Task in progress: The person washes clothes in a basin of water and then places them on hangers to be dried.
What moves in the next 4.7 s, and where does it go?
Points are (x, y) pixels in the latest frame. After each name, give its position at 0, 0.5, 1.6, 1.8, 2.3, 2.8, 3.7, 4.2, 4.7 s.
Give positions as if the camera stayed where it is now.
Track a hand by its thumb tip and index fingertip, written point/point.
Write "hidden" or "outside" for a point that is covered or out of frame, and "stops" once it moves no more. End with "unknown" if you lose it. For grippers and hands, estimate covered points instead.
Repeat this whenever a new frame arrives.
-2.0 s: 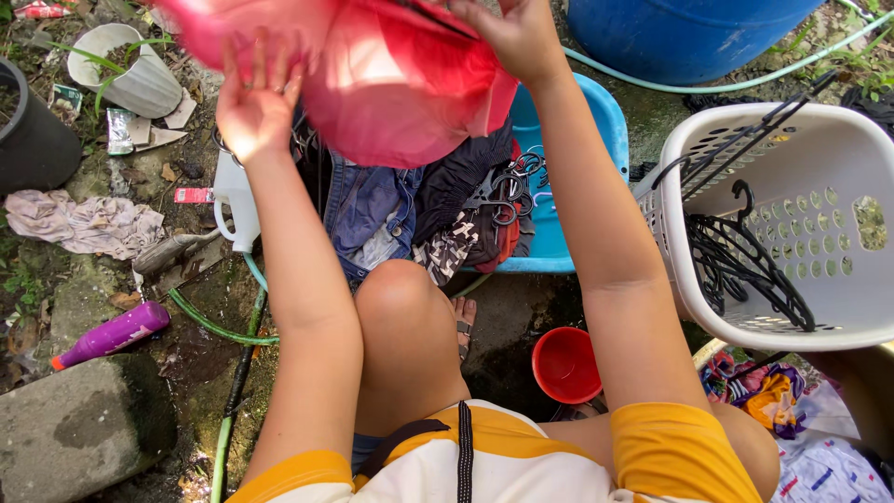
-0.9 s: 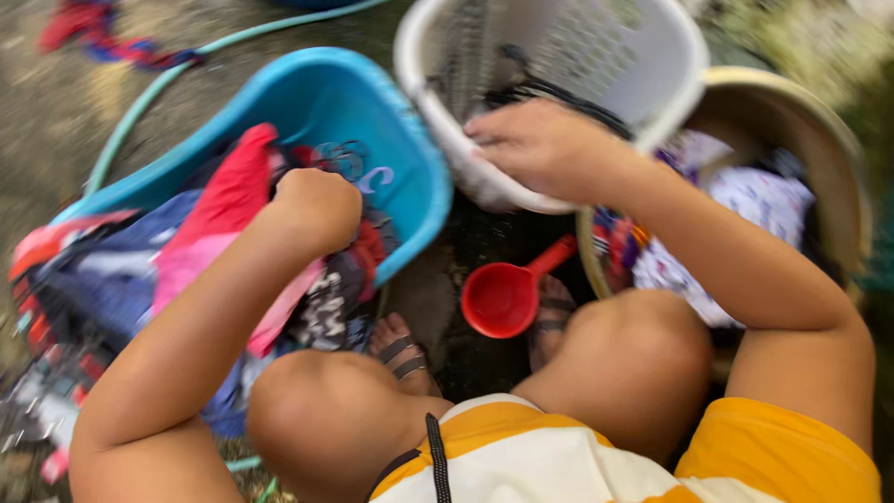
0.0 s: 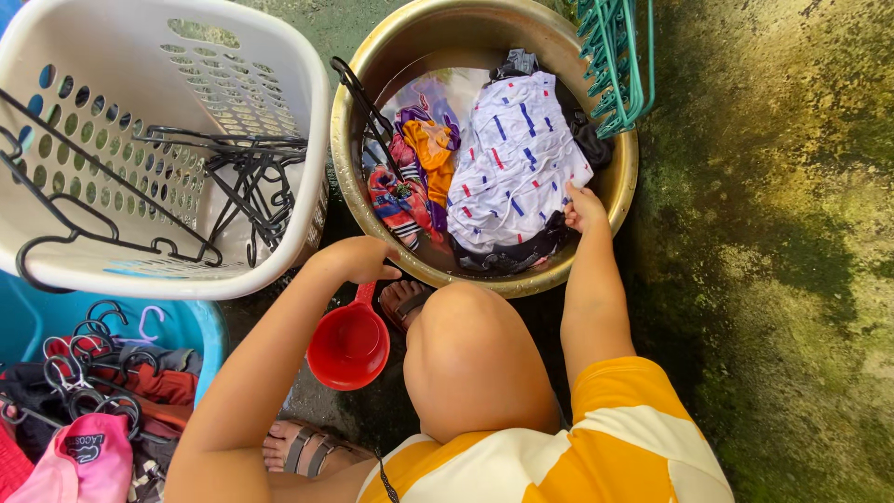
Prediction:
white shorts with red and blue marks: (514, 165) (505, 168) (519, 174) (508, 191) (462, 213) (472, 183) (438, 221) (412, 202) outside
left hand: (396, 277)/(398, 259) (425, 264)/(427, 241) (491, 197)/(481, 169) (483, 237)/(476, 218) (412, 195)/(469, 187) (468, 189)/(452, 171) (470, 268)/(489, 237) (444, 263)/(460, 240) (38, 193)/outside
right hand: (568, 174)/(567, 188) (531, 156)/(526, 150) (559, 149)/(534, 134) (542, 156)/(533, 142) (476, 205)/(480, 187) (464, 170)/(463, 172) (402, 211)/(406, 211) (381, 185)/(391, 185) outside

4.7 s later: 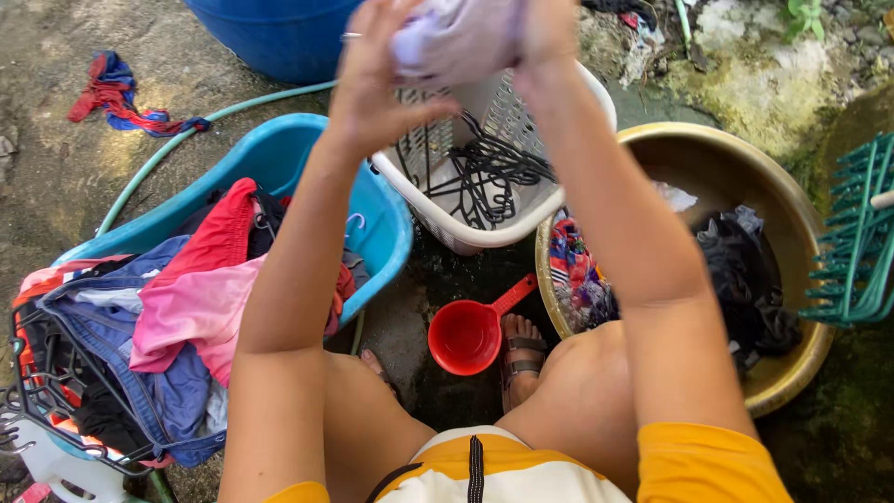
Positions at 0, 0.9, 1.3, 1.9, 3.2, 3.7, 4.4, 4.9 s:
white shorts with red and blue marks: (458, 35) (222, 131) (196, 111) (271, 140) (271, 153) (273, 139) (249, 130) (214, 135)
large black plastic hanger: (415, 154) (466, 101) (500, 49) (462, 133) (534, 134) (692, 8) (318, 26) (343, 1)
left hand: (445, 95)/(415, 13) (183, 98)/(151, 67) (160, 98)/(110, 52) (229, 92)/(188, 83) (218, 110)/(185, 100) (176, 70)/(136, 11) (172, 51)/(135, 33) (118, 66)/(91, 44)
right hand: outside (457, 99)/(459, 86) outside (471, 107)/(469, 106) (553, 122)/(553, 120) outside/(700, 3) (277, 104)/(312, 93) (333, 71)/(338, 71)

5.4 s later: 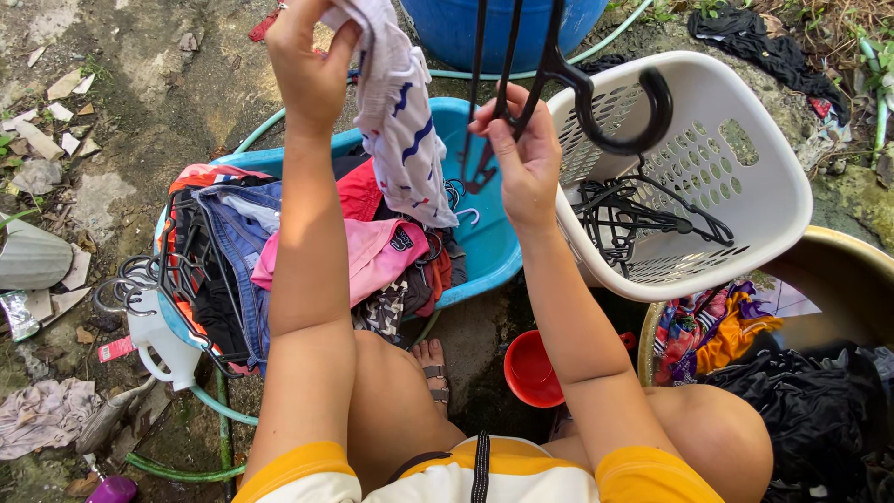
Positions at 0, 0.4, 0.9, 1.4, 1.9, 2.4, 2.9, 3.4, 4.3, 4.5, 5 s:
white shorts with red and blue marks: (398, 119) (416, 132) (416, 138) (434, 148) (418, 151) (432, 171) (435, 156) (445, 178) (434, 217) (437, 219) (432, 202)
large black plastic hanger: (538, 77) (571, 97) (637, 128) (552, 101) (421, 136) (397, 137) (432, 115) (443, 142) (425, 213) (424, 226) (425, 194)
left hand: (362, 22)/outside (394, 43)/(388, 31) (409, 54)/(398, 42) (437, 73)/(430, 63) (388, 102)/(372, 68) (392, 118)/(391, 110) (358, 52)/(347, 53) (381, 93)/(364, 75) (436, 188)/(432, 193) (410, 193)/(405, 189) (407, 147)/(404, 151)
right hand: (491, 123)/(498, 89) (477, 117)/(499, 86) (502, 136)/(522, 116) (482, 134)/(491, 115) (454, 191)/(453, 184) (456, 192)/(462, 191) (483, 180)/(487, 170) (486, 187)/(494, 187) (461, 217)/(455, 209) (465, 225)/(456, 218) (460, 198)/(466, 195)

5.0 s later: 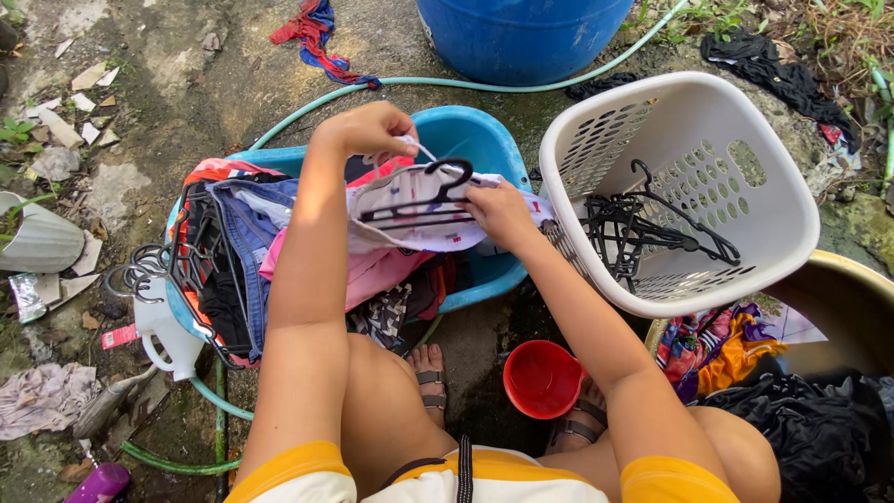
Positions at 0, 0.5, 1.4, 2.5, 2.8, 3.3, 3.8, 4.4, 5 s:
white shorts with red and blue marks: (433, 210) (423, 203) (391, 85) (290, 218) (315, 215) (721, 342) stops
black shorts: (789, 426) (789, 426) (789, 426) (789, 426) (789, 426) (789, 426) (817, 476) outside outside
large black plastic hanger: (426, 203) (432, 194) (400, 41) (232, 213) (214, 210) (307, 247) stops
left hand: (411, 153)/(407, 156) (455, 171)/(458, 162) (197, 201)/(185, 169) (254, 225)/(255, 218) (272, 243)/(230, 212) (680, 351)/(693, 345) (688, 399)/(705, 400) (740, 439)/(784, 376) (802, 423)/(818, 419)
right hand: (462, 206)/(468, 203) (445, 189)/(454, 188) (426, 70)/(417, 52) (317, 129)/(299, 124) (485, 167)/(465, 154) (847, 453)/(843, 446) (765, 470)/(796, 492) outside (872, 471)/(854, 432)

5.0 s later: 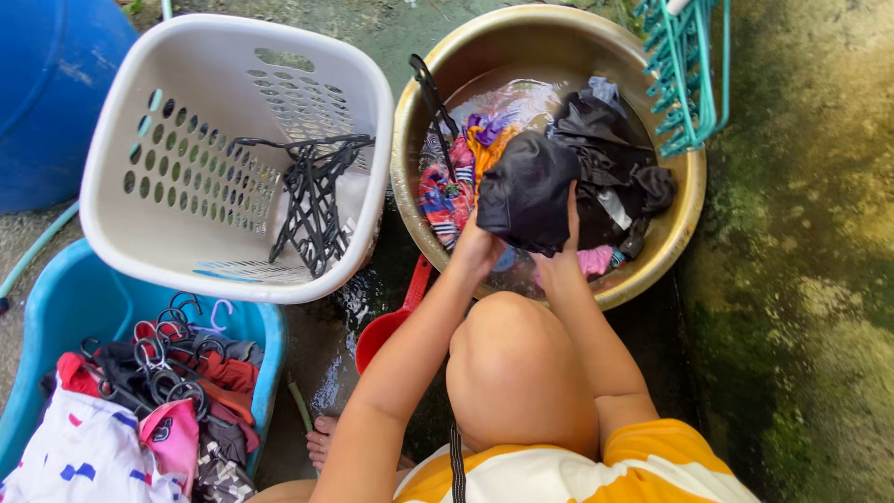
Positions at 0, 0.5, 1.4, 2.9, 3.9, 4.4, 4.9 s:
black shorts: (528, 193) (518, 209) (498, 201) outside outside outside outside
black plastic hanger: hidden hidden hidden (232, 196) (239, 184) (257, 159) (129, 122)
left hand: (505, 203)/(511, 187) (453, 220)/(498, 212) (506, 209)/(493, 177) outside outside outside outside
right hand: (558, 184)/(530, 172) (515, 216)/(542, 205) (522, 188)/(501, 184) (113, 105)/(141, 130) (275, 185)/(246, 185) (270, 139)/(243, 134) (159, 132)/(78, 88)

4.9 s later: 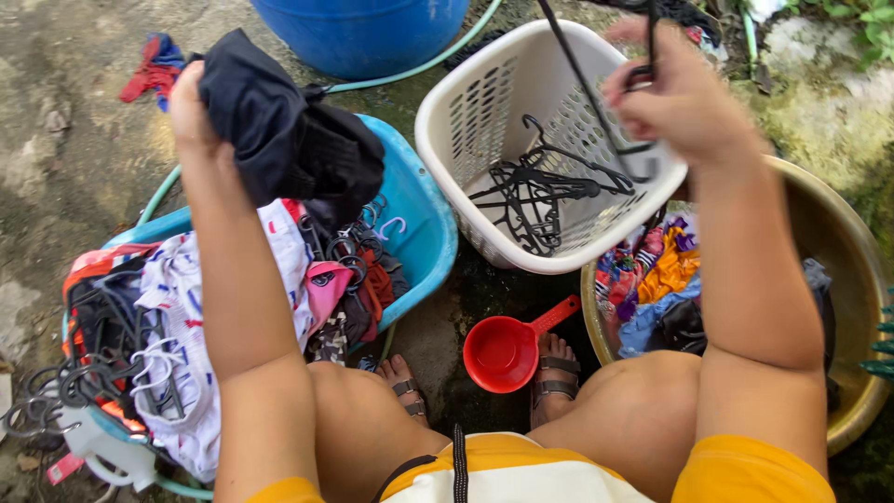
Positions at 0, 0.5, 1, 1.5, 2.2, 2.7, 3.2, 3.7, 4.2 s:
black shorts: (291, 137) (318, 165) (349, 194) (253, 173) (269, 262) (264, 265) (252, 282) (259, 284) (262, 279)
black plastic hanger: (615, 91) (302, 75) (337, 94) (346, 99) (377, 200) stops
left hand: (210, 59)/(230, 52) (257, 78)/(286, 81) (294, 201)/(289, 165) (158, 176)/(152, 130) (279, 295)/(249, 282) (260, 283)/(251, 271) (254, 287)/(238, 273) (264, 277)/(255, 261) (256, 264)/(239, 255)
right hand: (622, 109)/(606, 49) (326, 165)/(351, 154) (296, 33)/(317, 46) (294, 61)/(338, 76) (369, 210)/(383, 216) (291, 265)/(283, 268) (287, 241)/(285, 239) (310, 230)/(309, 231) (307, 273)/(329, 262)

